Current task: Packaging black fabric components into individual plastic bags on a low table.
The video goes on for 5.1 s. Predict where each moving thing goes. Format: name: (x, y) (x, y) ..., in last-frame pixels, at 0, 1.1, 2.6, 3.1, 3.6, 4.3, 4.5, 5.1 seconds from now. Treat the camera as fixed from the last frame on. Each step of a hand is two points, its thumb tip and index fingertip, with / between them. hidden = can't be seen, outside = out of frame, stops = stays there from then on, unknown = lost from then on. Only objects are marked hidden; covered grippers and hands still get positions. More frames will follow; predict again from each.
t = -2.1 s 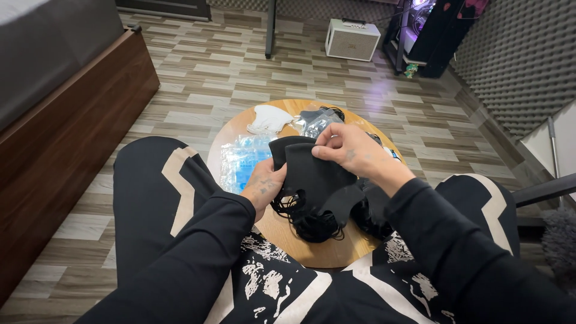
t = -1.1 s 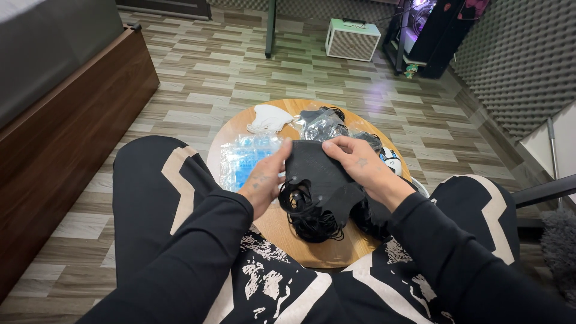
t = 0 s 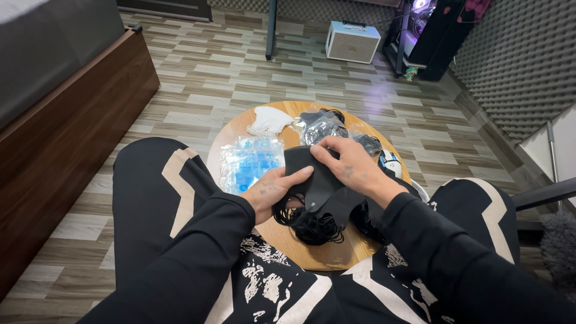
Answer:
stack of black fabric masks: (308, 173) (288, 166) (285, 154) (296, 167) (301, 170) (306, 174) (306, 176) (301, 172)
black fabric mask: hidden (329, 193) (324, 183) (312, 171) (309, 172) hidden hidden hidden
left hand: (311, 168)/(308, 179) (287, 160)/(286, 169) (287, 155)/(283, 164) (299, 158)/(300, 172) (300, 154)/(303, 166) (283, 142)/(291, 143) (284, 141)/(292, 143) (297, 164)/(291, 173)
right hand: (314, 148)/(316, 158) (340, 180)/(347, 174) (338, 159)/(337, 155) (327, 156)/(331, 155) (323, 150)/(328, 145) (321, 154)/(314, 163) (320, 155)/(314, 169) (330, 149)/(331, 153)

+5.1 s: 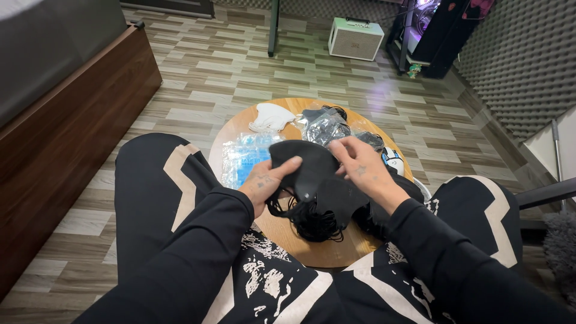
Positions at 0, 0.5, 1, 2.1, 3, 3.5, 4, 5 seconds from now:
stack of black fabric masks: (301, 168) (292, 163) (290, 163) (290, 162) (299, 164) (305, 167) stops
black fabric mask: hidden (330, 187) (330, 187) (346, 176) (307, 164) (311, 168) hidden hidden
left hand: (298, 160)/(292, 169) (290, 154)/(284, 163) (291, 155)/(286, 164) (289, 155)/(284, 164) (303, 158)/(299, 169) (298, 149)/(300, 160) (283, 136)/(291, 135) (280, 131)/(294, 137)
right hand: (331, 145)/(332, 150) (338, 191)/(348, 171) (336, 189)/(346, 173) (355, 157)/(355, 153) (312, 145)/(318, 144) (311, 142)/(316, 138) (322, 143)/(316, 151) (316, 144)/(313, 157)

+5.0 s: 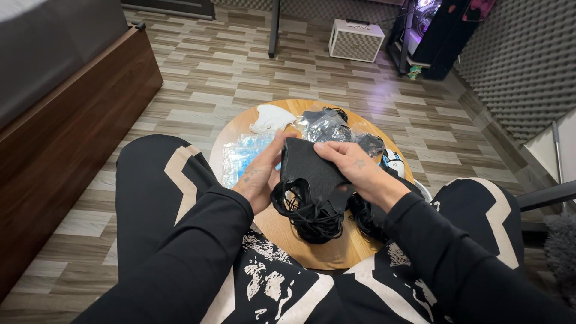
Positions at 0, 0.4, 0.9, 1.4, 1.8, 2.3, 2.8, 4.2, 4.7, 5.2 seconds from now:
stack of black fabric masks: (308, 169) (308, 169) (289, 163) (288, 164) (288, 164) (288, 164) (284, 163) (302, 168) (311, 172) (308, 173)
black fabric mask: hidden hidden (325, 187) (325, 187) (326, 184) (337, 168) (355, 144) (314, 168) (314, 171) hidden
left hand: (280, 132)/(294, 138) (299, 162)/(298, 170) (283, 155)/(279, 163) (281, 156)/(279, 164) (282, 156)/(279, 165) (282, 155)/(280, 164) (280, 154)/(277, 163) (292, 148)/(303, 166) (297, 148)/(300, 159) (287, 141)/(296, 141)
right hand: (317, 146)/(313, 158) (323, 140)/(319, 150) (328, 189)/(337, 167) (334, 178)/(344, 168) (337, 171)/(341, 167) (347, 152)/(348, 148) (375, 133)/(374, 130) (318, 151)/(323, 145) (324, 147)/(319, 150) (321, 153)/(314, 164)

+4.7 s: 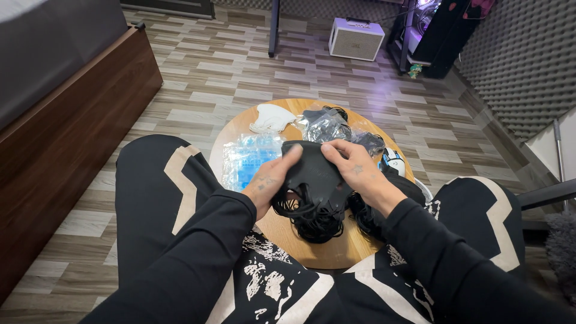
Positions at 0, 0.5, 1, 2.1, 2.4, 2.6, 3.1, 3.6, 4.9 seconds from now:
stack of black fabric masks: (311, 171) (308, 173) (309, 173) (289, 166) (290, 166) (290, 166) (284, 161) (286, 160) (308, 169)
black fabric mask: hidden hidden hidden (330, 181) (333, 180) (334, 178) (372, 154) (331, 189) (314, 171)
left hand: (296, 147)/(300, 159) (287, 140)/(295, 140) (303, 159)/(304, 167) (286, 157)/(281, 164) (287, 158)/(282, 165) (286, 158)/(281, 165) (279, 152)/(274, 159) (286, 153)/(280, 160) (304, 153)/(296, 146)
right hand: (324, 146)/(318, 149) (321, 152)/(314, 163) (320, 145)/(313, 150) (334, 188)/(345, 164) (340, 187)/(352, 163) (344, 183)/(351, 164) (373, 156)/(384, 153) (346, 175)/(343, 177) (323, 152)/(329, 148)

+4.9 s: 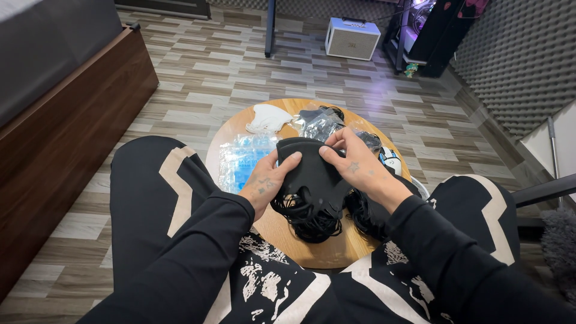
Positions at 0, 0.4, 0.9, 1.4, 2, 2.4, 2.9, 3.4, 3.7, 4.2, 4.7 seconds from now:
stack of black fabric masks: (306, 168) (311, 169) (309, 171) (312, 174) (312, 164) (359, 159) (369, 173) (361, 177) (362, 179) (351, 173) (348, 177)
clear plastic bag: (247, 160) (247, 160) (247, 160) (247, 160) (247, 160) (247, 160) (247, 160) (247, 160) (276, 155) (295, 121) (313, 160)
left hand: (302, 153)/(294, 145) (296, 143)/(292, 143) (282, 136)/(292, 137) (308, 162)/(301, 155) (298, 150)/(292, 153) (269, 147)/(259, 154) (241, 177)/(208, 178) (251, 183)/(212, 180) (238, 171)/(218, 177) (267, 108)/(259, 110) (300, 143)/(298, 134)
right hand: (321, 151)/(327, 147) (323, 146)/(321, 150) (324, 148)/(313, 152) (317, 149)/(315, 145) (324, 140)/(329, 144) (365, 141)/(368, 147) (379, 156)/(381, 169) (372, 162)/(371, 171) (371, 164)/(370, 172) (368, 155)/(354, 163) (363, 158)/(356, 167)

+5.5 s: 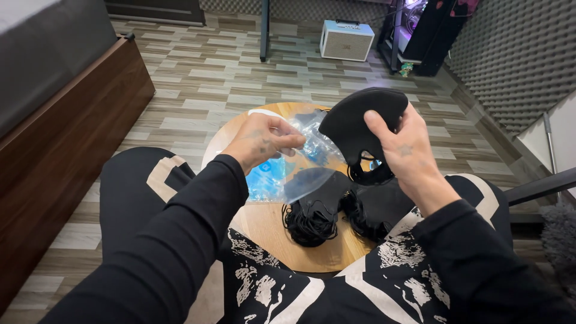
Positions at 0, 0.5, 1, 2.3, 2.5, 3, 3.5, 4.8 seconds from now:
stack of black fabric masks: (363, 126) (342, 150) (322, 162) (331, 151) (322, 152) (314, 154) (315, 155) (332, 142)
clear plastic bag: (301, 160) (307, 175) (304, 165) (319, 151) (322, 155) (324, 156) (325, 157) (335, 137)
left hand: (302, 141)/(298, 138) (318, 157)/(307, 146) (316, 153)/(313, 142) (307, 136)/(301, 134) (317, 146)/(310, 140) (318, 149)/(310, 147) (321, 148)/(310, 147) (317, 136)/(311, 138)
right hand: (366, 113)/(375, 106) (335, 142)/(337, 138) (336, 167)/(337, 168) (352, 148)/(349, 150) (337, 150)/(336, 153) (335, 146)/(335, 153) (333, 145)/(333, 149) (366, 127)/(363, 130)

